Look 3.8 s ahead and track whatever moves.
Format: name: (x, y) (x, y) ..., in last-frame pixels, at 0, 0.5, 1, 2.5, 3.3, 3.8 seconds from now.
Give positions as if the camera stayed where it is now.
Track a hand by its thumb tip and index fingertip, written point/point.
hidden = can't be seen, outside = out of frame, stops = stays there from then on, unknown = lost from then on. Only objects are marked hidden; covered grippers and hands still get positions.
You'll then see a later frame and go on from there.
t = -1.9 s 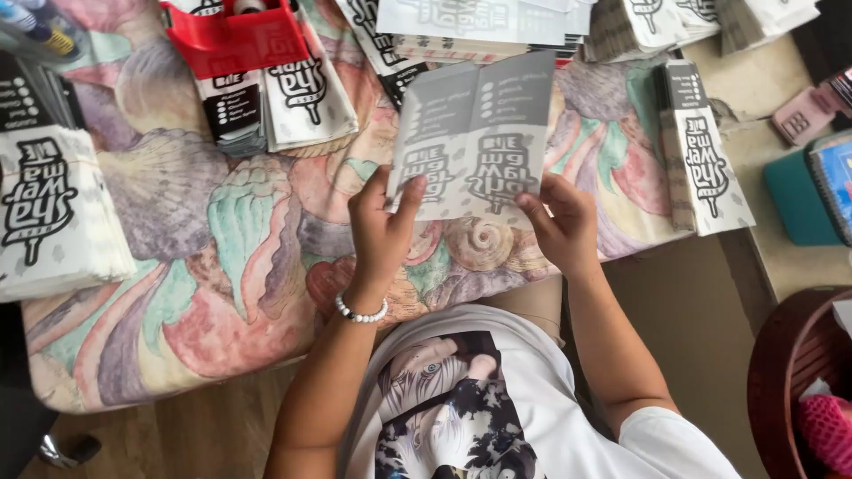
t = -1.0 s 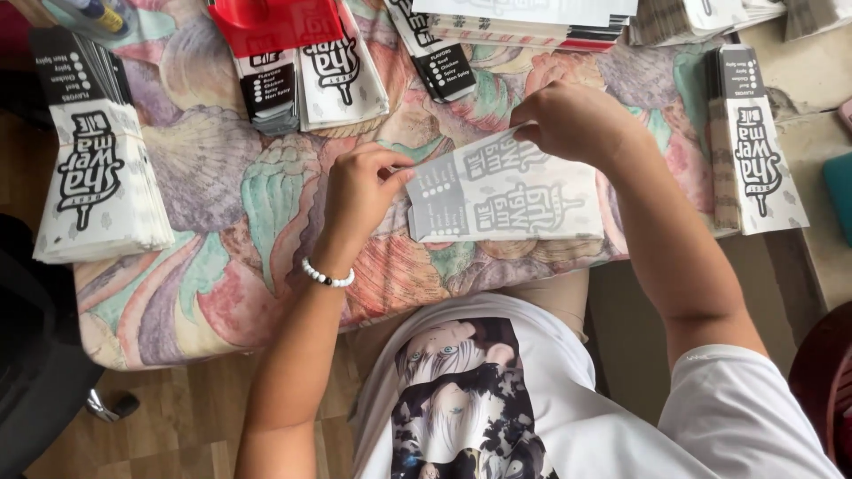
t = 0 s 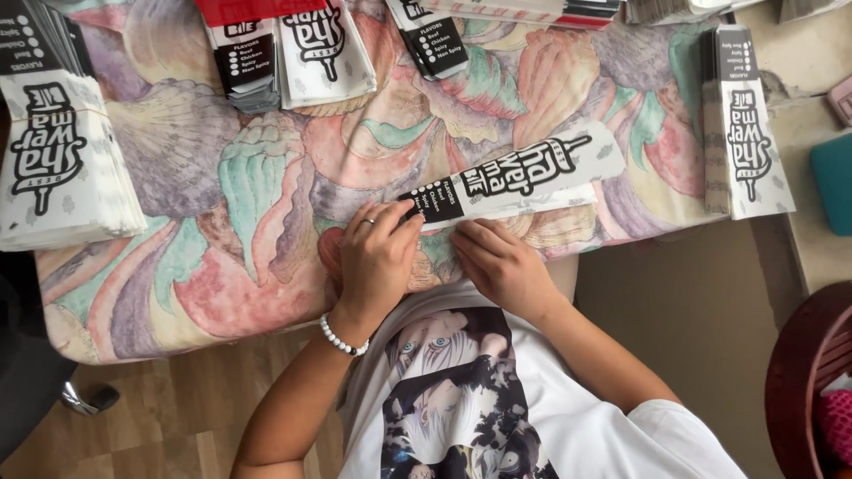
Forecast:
left hand: (415, 225)/(421, 218) (421, 235)/(418, 228) (421, 236)/(427, 232) (412, 238)/(432, 234) stops
right hand: (456, 250)/(450, 238) (462, 227)/(457, 223) (465, 227)/(463, 224) (544, 212)/(539, 207) (564, 205)/(556, 205) (563, 203)/(556, 204)

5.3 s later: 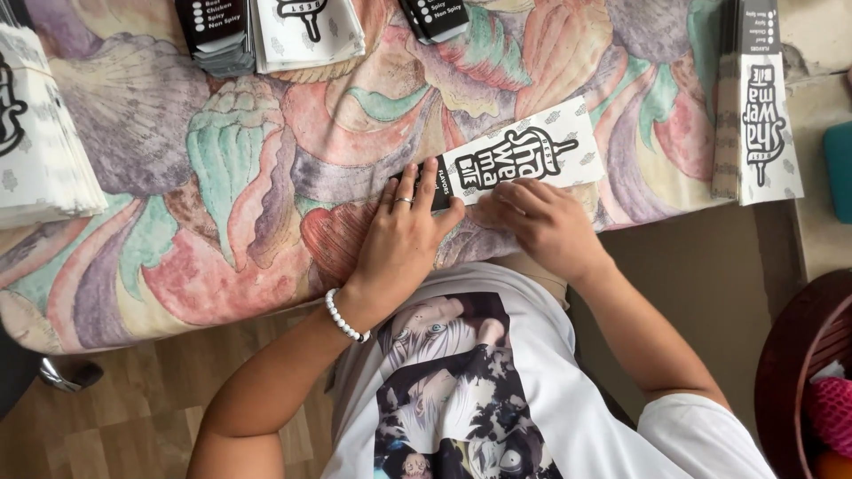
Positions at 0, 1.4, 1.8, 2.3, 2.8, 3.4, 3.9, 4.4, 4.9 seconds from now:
printed shawarma paper wrapper: (503, 158) (505, 164) (504, 159) (499, 158) (506, 163) (539, 154) (574, 163) (640, 189) (774, 88)
left hand: (430, 218)/(450, 211) (430, 220)/(463, 202) (420, 220)/(470, 200) (399, 218)/(457, 200) (476, 173)/(460, 148) (515, 150)/(518, 155) (525, 145)/(520, 148) (508, 131)/(456, 126) outside
right hand: (496, 207)/(484, 205) (584, 127)/(568, 106) (540, 197)/(524, 182) (567, 202)/(544, 179) (569, 213)/(545, 187) (544, 145)/(545, 136) (597, 163)/(625, 114) (727, 173)/(716, 144) (837, 87)/(836, 97)

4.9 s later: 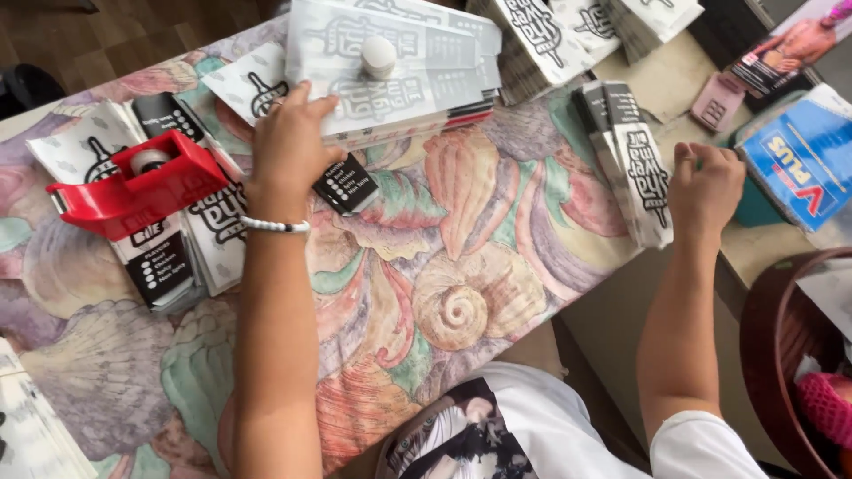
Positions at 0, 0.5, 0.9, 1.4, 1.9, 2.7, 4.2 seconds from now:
printed shawarma paper wrapper: (393, 67) (397, 53) (402, 52) (405, 54) (405, 60) stops
left hand: (341, 156)/(334, 98) (340, 112)/(342, 105) (329, 110)/(332, 92) (324, 105)/(309, 77) (330, 114)/(328, 112) (331, 107)/(301, 70) (322, 107)/(318, 65)
right hand: (685, 143)/(690, 147) (354, 116)/(354, 100) (350, 104)/(351, 99) (354, 102)/(358, 102) (365, 93)/(355, 103) (345, 94)/(350, 98) (346, 93)/(358, 103)

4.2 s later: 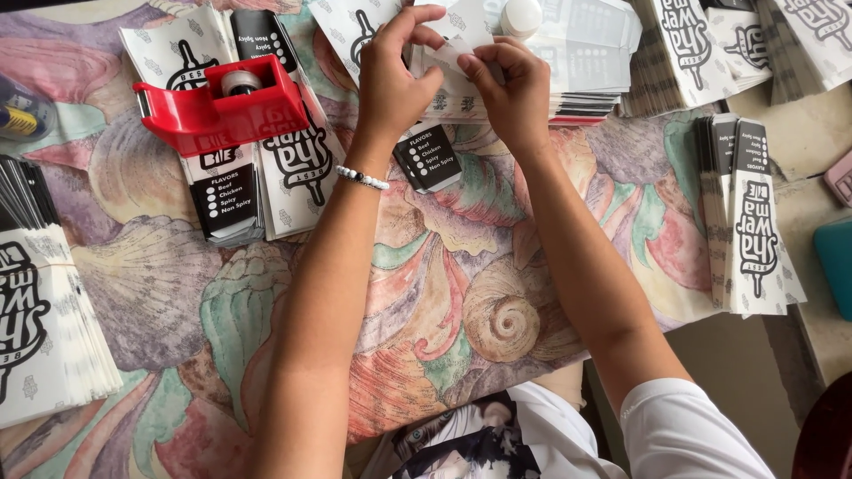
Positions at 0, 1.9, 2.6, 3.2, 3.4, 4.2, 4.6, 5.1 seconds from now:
printed shawarma paper wrapper: (526, 37) hidden (532, 247) (536, 268) (527, 274) (527, 273) (485, 264) (493, 260)
right hand: (460, 56)/(469, 71) (518, 115)/(540, 62) (600, 218)/(610, 198) (613, 252)/(630, 233) (606, 259)/(623, 241) (596, 279)/(612, 273) (578, 259)/(585, 264) (568, 269)/(582, 256)

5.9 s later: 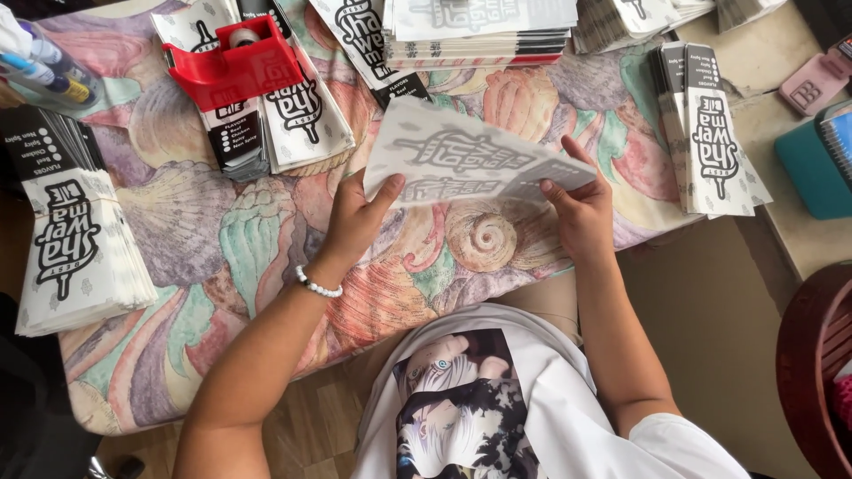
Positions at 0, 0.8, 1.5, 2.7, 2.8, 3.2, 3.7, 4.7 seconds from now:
printed shawarma paper wrapper: (477, 162) (462, 156) (456, 162) (477, 235) stops
left hand: (407, 179)/(413, 167) (416, 178)/(421, 174) (419, 206)/(425, 207) (409, 183)/(410, 179) (407, 183)/(409, 179) (401, 181)/(403, 180) (398, 177)/(408, 184) (387, 182)/(395, 189)
right hand: (541, 184)/(571, 140) (511, 163)/(537, 126) (517, 130)/(518, 134) (462, 176)/(467, 176) (463, 176)/(468, 176) (468, 176)/(476, 177) (470, 181)/(451, 174) (469, 183)/(434, 181)

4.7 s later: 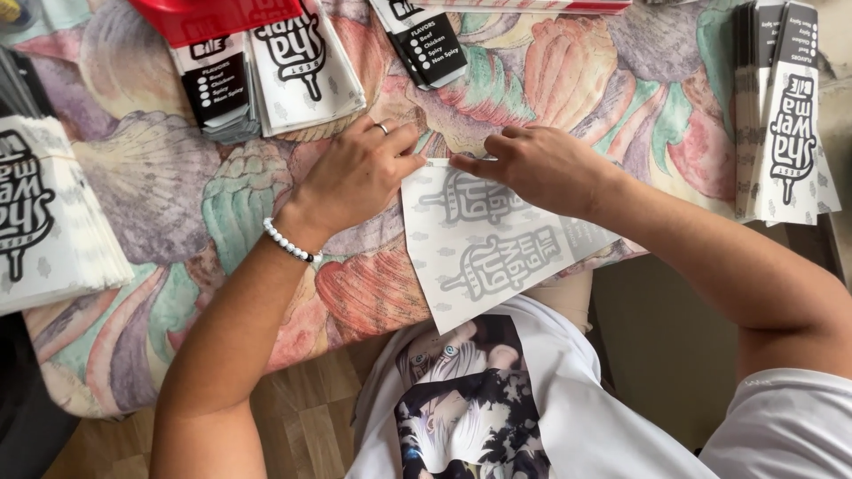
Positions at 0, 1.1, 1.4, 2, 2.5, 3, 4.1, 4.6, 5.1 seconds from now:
printed shawarma paper wrapper: (503, 230) (515, 230) (520, 229) (517, 229) (517, 229) (519, 230) (508, 233) (508, 233) (561, 211)
left hand: (406, 159)/(414, 168) (456, 196)/(462, 158) (454, 197)/(467, 158) (451, 197)/(486, 163) (448, 195)/(486, 164) (458, 195)/(484, 156) (456, 189)/(469, 168) (503, 196)/(504, 153) (516, 183)/(522, 164)
right hand: (503, 166)/(462, 160) (578, 158)/(571, 162) (574, 168)/(554, 159) (573, 172)/(532, 158) (597, 180)/(572, 165) (607, 163)/(590, 157) (565, 180)/(553, 173) (599, 172)/(579, 164) (691, 203)/(783, 125)

